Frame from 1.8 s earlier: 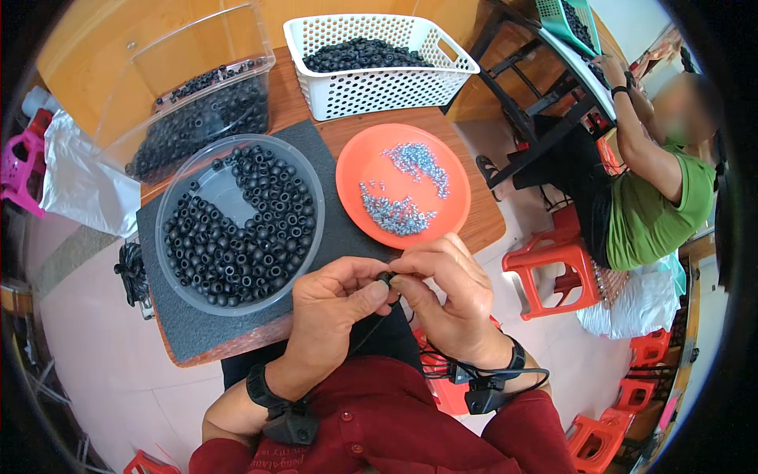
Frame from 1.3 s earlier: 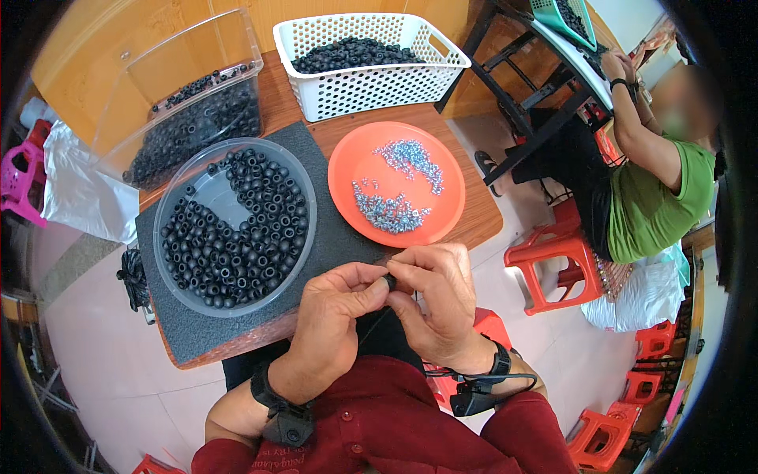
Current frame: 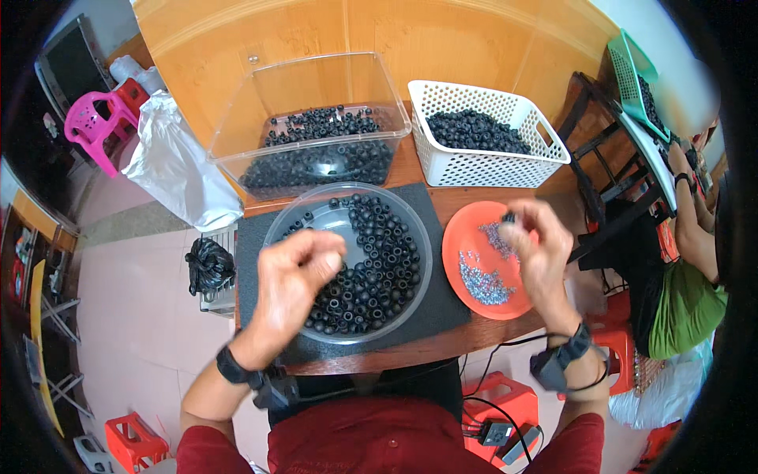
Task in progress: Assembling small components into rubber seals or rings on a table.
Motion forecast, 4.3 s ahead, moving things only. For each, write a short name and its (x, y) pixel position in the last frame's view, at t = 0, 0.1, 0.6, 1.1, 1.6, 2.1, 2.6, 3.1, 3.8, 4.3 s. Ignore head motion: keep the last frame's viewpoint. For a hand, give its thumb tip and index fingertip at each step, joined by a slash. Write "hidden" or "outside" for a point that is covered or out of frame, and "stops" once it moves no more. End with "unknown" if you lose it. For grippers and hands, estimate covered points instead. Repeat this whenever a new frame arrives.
black rubber ring: (509, 218) (508, 169) hidden hidden hidden hidden hidden hidden hidden hidden
black rubber ring: hidden hidden hidden hidden (376, 256) (410, 301) (425, 308) (425, 310) (435, 319) (438, 326)
left hand: (338, 260)/(340, 248) (313, 230)/(313, 216) (332, 209)/(328, 202) (333, 207)/(332, 207) (367, 255)/(378, 244) (411, 307)/(413, 287) (420, 318)/(433, 294) (419, 319)/(423, 304) (423, 324)/(438, 310) (438, 326)/(440, 324)
right hand: (510, 231)/(516, 213) (506, 181)/(509, 166) (481, 139)/(483, 114) (467, 210)/(469, 195) (426, 283)/(426, 263) (423, 311)/(429, 297) (434, 319)/(444, 305) (440, 322)/(451, 309) (441, 323)/(450, 311) (463, 342)/(475, 329)

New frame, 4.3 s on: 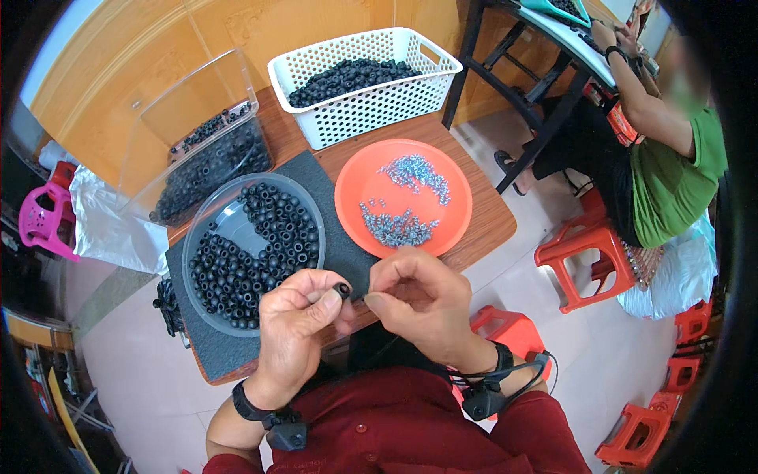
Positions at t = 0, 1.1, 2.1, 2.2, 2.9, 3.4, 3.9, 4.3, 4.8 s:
black rubber ring: (341, 290) (377, 287) (328, 430) (325, 430) (315, 413) (322, 389) (334, 356) (365, 319) (374, 313)
left hand: (338, 290)/(345, 287) (363, 282)/(379, 289) (320, 434)/(329, 420) (318, 436)/(325, 422) (302, 418)/(314, 405) (310, 387)/(325, 384) (322, 351)/(338, 355) (350, 313)/(367, 321) (365, 310)/(376, 315)
right hand: (370, 301)/(377, 283) (424, 182)/(414, 174) (284, 397)/(275, 392) (285, 395)/(277, 391) (318, 388)/(314, 384) (306, 389)/(306, 387) (347, 380)/(349, 377) (426, 215)/(421, 205) (397, 188)/(396, 187)

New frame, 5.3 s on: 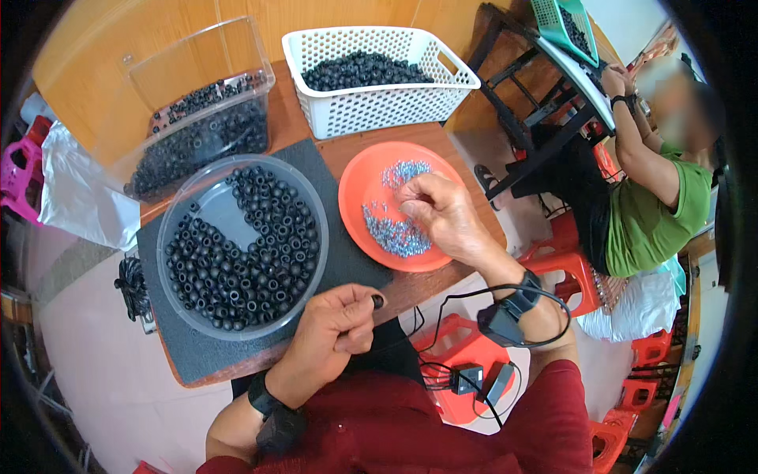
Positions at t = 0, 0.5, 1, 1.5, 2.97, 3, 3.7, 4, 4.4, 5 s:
black rubber ring: (377, 302) (390, 298) (395, 305) (392, 284) (394, 300) (397, 302) (406, 309) (406, 307) (410, 310) (416, 316)
left hand: (370, 297)/(380, 304) (383, 295)/(391, 293) (390, 302)/(394, 296) (380, 283)/(399, 289) (389, 298)/(398, 294) (392, 302)/(400, 296) (404, 315)/(407, 299) (406, 313)/(409, 297) (409, 313)/(412, 298) (413, 313)/(418, 308)
right hand: (410, 209)/(410, 207) (409, 293)/(412, 282) (408, 307)/(410, 293) (421, 311)/(424, 286) (427, 307)/(432, 296) (430, 303)/(436, 292) (413, 314)/(423, 301) (414, 314)/(423, 301) (416, 312)/(425, 300) (418, 325)/(427, 307)

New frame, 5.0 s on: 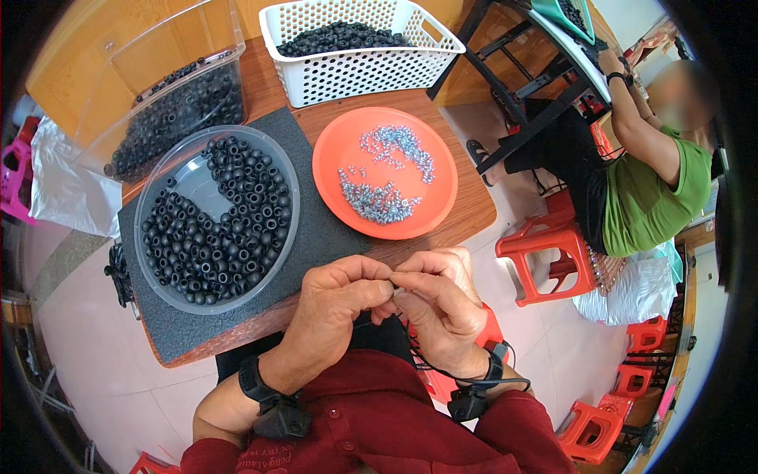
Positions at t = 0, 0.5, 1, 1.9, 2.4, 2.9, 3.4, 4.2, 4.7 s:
black rubber ring: (393, 287) (394, 279) (397, 280) (395, 280) (419, 30) hidden hidden hidden hidden
left hand: (389, 283)/(396, 278) (386, 272)/(396, 266) (391, 280)/(403, 277) (388, 277)/(400, 280) (360, 257)/(378, 260) (357, 254)/(372, 255) stops
right hand: (395, 297)/(403, 276) (387, 294)/(400, 258) (396, 294)/(407, 257) (401, 295)/(402, 258) (422, 45)/(429, 40) (419, 174)/(415, 162) (408, 184)/(408, 174) (393, 178)/(400, 172) (392, 177)/(395, 173)

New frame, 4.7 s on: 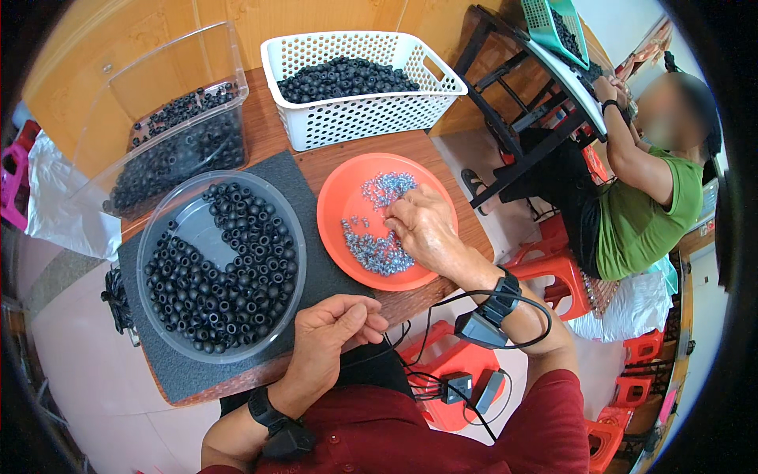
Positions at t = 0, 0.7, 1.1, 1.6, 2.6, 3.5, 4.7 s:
black rubber ring: hidden hidden hidden hidden (208, 232) (292, 286) (345, 273)
left hand: (362, 304)/(376, 305) (371, 324)/(387, 323) (189, 253)/(193, 243) (198, 220)/(206, 200) (202, 226)/(212, 228) (291, 293)/(298, 267) (341, 279)/(343, 262)
right hand: (393, 222)/(396, 218) (390, 215)/(393, 213) (406, 218)/(411, 215) (417, 235)/(422, 232) (419, 251)/(423, 246) (313, 284)/(308, 279) (358, 286)/(357, 274)

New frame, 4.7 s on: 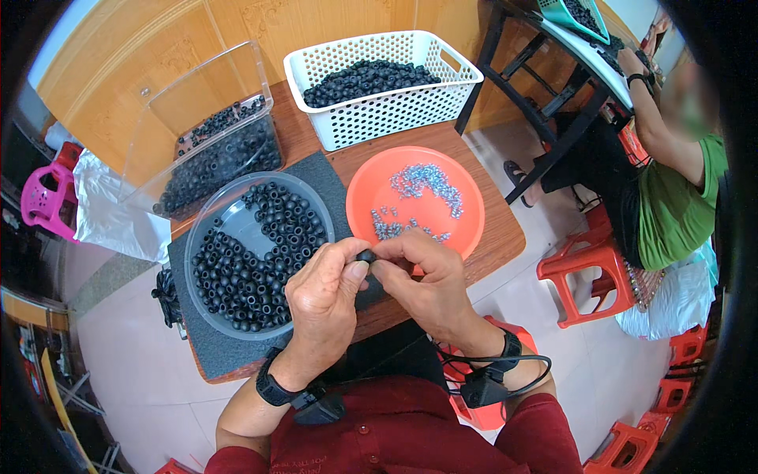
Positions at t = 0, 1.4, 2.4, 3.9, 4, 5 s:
black rubber ring: (366, 256) (382, 262) (396, 260) (407, 273) (407, 273) (392, 258)
left hand: (363, 262)/(364, 246) (374, 269)/(380, 253) (387, 258)/(402, 257) (399, 269)/(417, 271) (400, 269)/(417, 271) (381, 258)/(401, 254)
right hand: (379, 269)/(377, 258) (392, 275)/(390, 257) (423, 268)/(426, 258) (425, 286)/(422, 270) (426, 286)/(423, 270) (399, 306)/(386, 282)

